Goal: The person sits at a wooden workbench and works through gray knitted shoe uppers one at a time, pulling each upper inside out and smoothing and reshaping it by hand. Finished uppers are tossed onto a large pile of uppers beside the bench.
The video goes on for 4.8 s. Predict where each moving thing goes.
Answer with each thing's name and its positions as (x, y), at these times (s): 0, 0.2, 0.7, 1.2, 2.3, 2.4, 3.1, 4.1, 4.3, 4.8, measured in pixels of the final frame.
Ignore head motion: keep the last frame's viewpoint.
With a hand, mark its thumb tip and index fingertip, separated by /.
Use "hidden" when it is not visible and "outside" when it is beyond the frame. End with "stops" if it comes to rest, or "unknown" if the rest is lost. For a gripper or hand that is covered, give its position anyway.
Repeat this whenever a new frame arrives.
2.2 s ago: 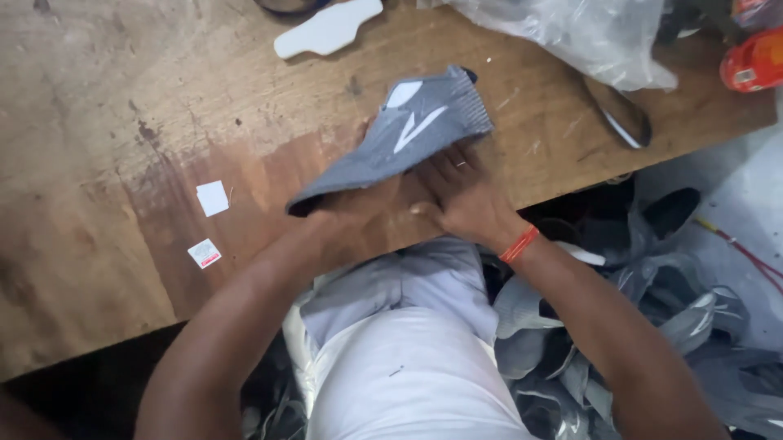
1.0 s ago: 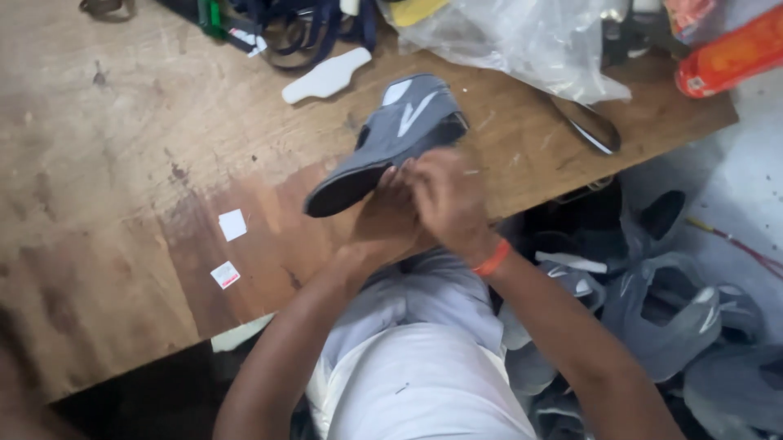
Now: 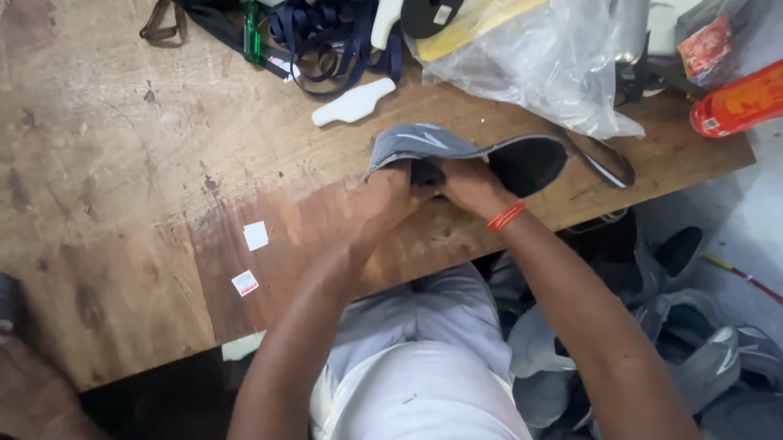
gray knitted shoe upper with white logo: (453, 152) (457, 154) (452, 164) (457, 151) (448, 168) (448, 170) (444, 176) (450, 167) (437, 181) (431, 164)
left hand: (437, 187)/(419, 155) (428, 177)/(423, 149) (408, 179)/(414, 155) (406, 183)/(416, 159) (419, 211)/(425, 194) (419, 211)/(423, 195) (440, 231)/(433, 192) (450, 244)/(436, 229) (458, 274)/(441, 268) (386, 199)/(390, 161)
right hand: (439, 172)/(435, 156) (444, 169)/(430, 149) (453, 175)/(434, 152) (444, 161)/(439, 138) (445, 172)/(440, 150) (445, 175)/(441, 155) (453, 222)/(433, 207) (437, 196)/(439, 182) (424, 211)/(416, 188) (439, 199)/(431, 165)

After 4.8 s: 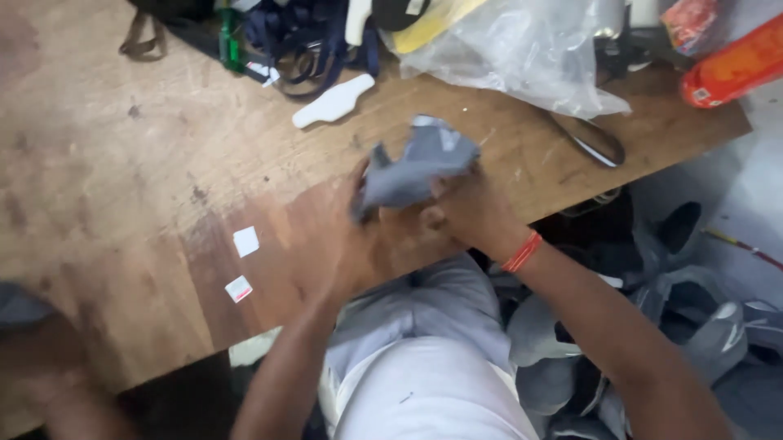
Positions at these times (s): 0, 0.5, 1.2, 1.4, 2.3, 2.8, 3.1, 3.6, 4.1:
gray knitted shoe upper with white logo: (416, 169) (375, 164) (417, 173) (434, 196) (440, 206) (451, 186) (446, 208) (438, 203) (495, 202)
left hand: (374, 207)/(375, 169) (369, 204)/(362, 202) (419, 254)/(396, 215) (432, 258)/(394, 213) (448, 266)/(419, 226) (429, 269)/(432, 238) (413, 229)/(411, 232) (460, 313)/(437, 280) (414, 244)/(427, 204)
right hand: (427, 204)/(416, 170) (387, 228)/(381, 183) (451, 224)/(436, 202) (462, 227)/(447, 207) (481, 235)/(464, 212) (489, 237)/(472, 207) (478, 247)/(459, 214) (510, 223)/(482, 207) (493, 254)/(491, 212)

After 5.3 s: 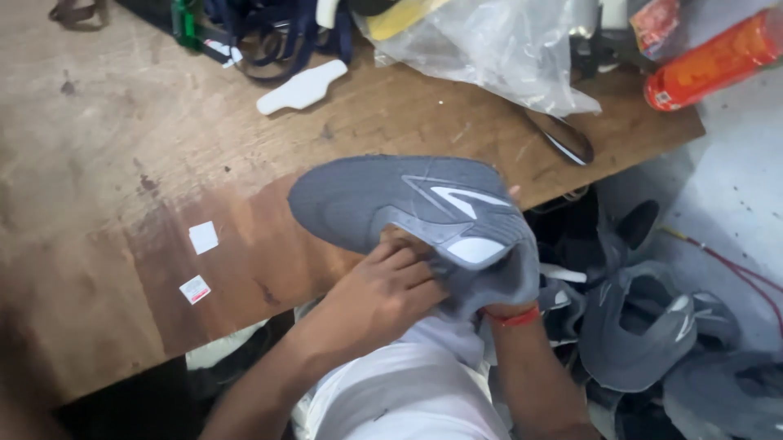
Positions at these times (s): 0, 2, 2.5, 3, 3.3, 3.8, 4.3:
bunch of gray shoe uppers: (618, 324) (618, 324) (618, 324) (618, 324) (618, 324) (617, 364) (619, 431)
right hand: (515, 199)/(477, 209) (393, 203)/(393, 207) (403, 222)/(399, 221) (519, 243)/(523, 227) (519, 269)/(551, 244) (512, 298)/(533, 287) (506, 354)/(536, 349)

